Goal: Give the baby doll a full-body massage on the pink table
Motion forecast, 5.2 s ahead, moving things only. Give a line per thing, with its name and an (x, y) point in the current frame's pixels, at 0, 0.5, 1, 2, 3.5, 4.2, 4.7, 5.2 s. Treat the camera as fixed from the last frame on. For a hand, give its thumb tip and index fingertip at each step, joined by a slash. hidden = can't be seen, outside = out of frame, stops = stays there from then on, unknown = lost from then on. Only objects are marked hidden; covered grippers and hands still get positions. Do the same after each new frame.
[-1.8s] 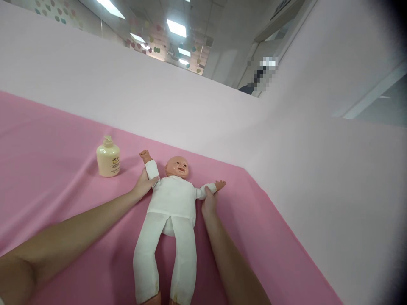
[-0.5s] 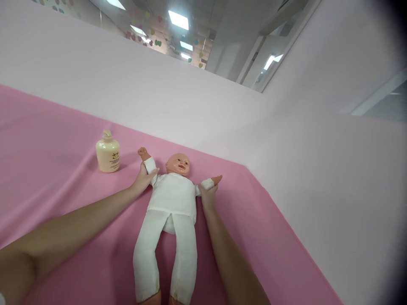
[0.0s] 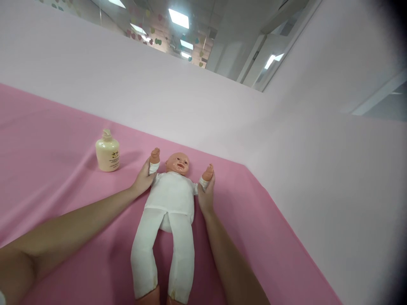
left hand: (157, 172)/(156, 155) (154, 180)/(167, 168) (154, 180)/(169, 169) (158, 176)/(162, 163) (156, 179)/(167, 169) (157, 171)/(153, 164) (158, 172)/(160, 162) (157, 178)/(166, 169)
right hand: (199, 183)/(213, 170) (196, 192)/(187, 179) (197, 192)/(187, 179) (196, 187)/(195, 175) (196, 192)/(187, 178) (199, 184)/(206, 177) (199, 184)/(202, 173) (196, 189)/(191, 178)

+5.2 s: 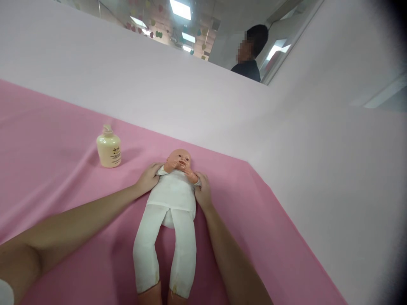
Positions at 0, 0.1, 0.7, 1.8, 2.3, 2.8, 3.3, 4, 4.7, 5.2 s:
left hand: (159, 174)/(168, 165) (161, 171)/(163, 162) (152, 163)/(147, 157) (149, 161)/(145, 159) (162, 175)/(169, 165) (160, 169)/(159, 160) (149, 163)/(145, 159) (164, 174)/(168, 164) (147, 162)/(143, 160) (166, 177)/(170, 167)
right hand: (198, 186)/(193, 174) (200, 182)/(202, 172) (207, 181)/(222, 174) (211, 182)/(226, 177) (198, 186)/(195, 173) unknown

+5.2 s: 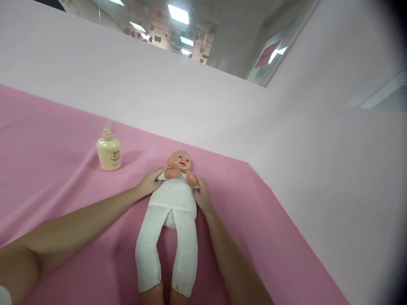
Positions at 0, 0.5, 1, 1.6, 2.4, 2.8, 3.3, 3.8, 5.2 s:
left hand: (166, 179)/(171, 168) (161, 170)/(157, 162) (150, 164)/(145, 163) (166, 179)/(172, 171) (151, 164)/(146, 163) (163, 176)/(168, 168) (164, 175)/(166, 166) (151, 164)/(147, 162) (156, 165)/(150, 162)
right hand: (196, 186)/(194, 174) (201, 183)/(205, 173) (211, 184)/(225, 181) (195, 188)/(190, 177) (209, 184)/(222, 178) (196, 185)/(194, 175) (196, 185)/(196, 174) (209, 183)/(221, 173) (208, 183)/(221, 176)

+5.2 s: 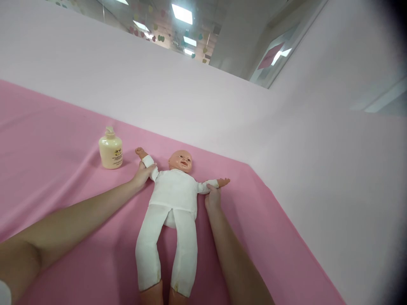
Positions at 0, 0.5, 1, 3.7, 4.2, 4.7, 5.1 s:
left hand: (157, 164)/(151, 161) (160, 177)/(169, 166) (161, 171)/(159, 162) (155, 164)/(150, 162) (152, 163)/(146, 162) (153, 163)/(147, 161) (164, 173)/(165, 166)
right hand: (208, 184)/(221, 176) (198, 188)/(193, 177) (200, 184)/(203, 173) (209, 184)/(220, 177) (209, 184)/(224, 177) (209, 183)/(225, 179) (200, 185)/(203, 173)

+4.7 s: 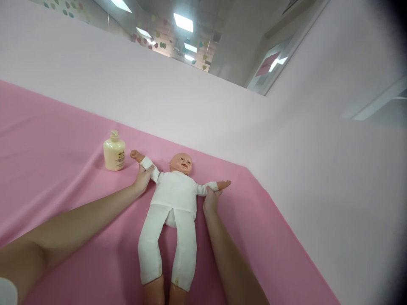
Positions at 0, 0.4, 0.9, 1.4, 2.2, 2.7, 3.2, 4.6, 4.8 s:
left hand: (154, 165)/(148, 164) (165, 175)/(165, 168) (166, 177)/(167, 170) (157, 166)/(155, 166) (168, 179)/(171, 169) (165, 174)/(164, 169) (160, 170)/(154, 165) (158, 171)/(156, 164) (160, 172)/(160, 165)
right hand: (208, 186)/(223, 182) (199, 187)/(202, 176) (198, 187)/(200, 177) (206, 186)/(217, 176) (197, 187)/(198, 176) unknown

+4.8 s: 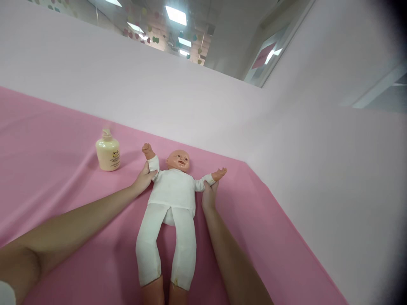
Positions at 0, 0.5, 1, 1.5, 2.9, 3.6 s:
left hand: (158, 170)/(157, 163) (162, 179)/(172, 171) (162, 175)/(159, 156) (160, 173)/(160, 159) (156, 171)/(157, 162) (152, 177)/(158, 166)
right hand: (206, 180)/(219, 171) (193, 186)/(188, 175) (197, 180)/(209, 171) (196, 181)/(199, 171) (201, 182)/(205, 174) (199, 189)/(200, 179)

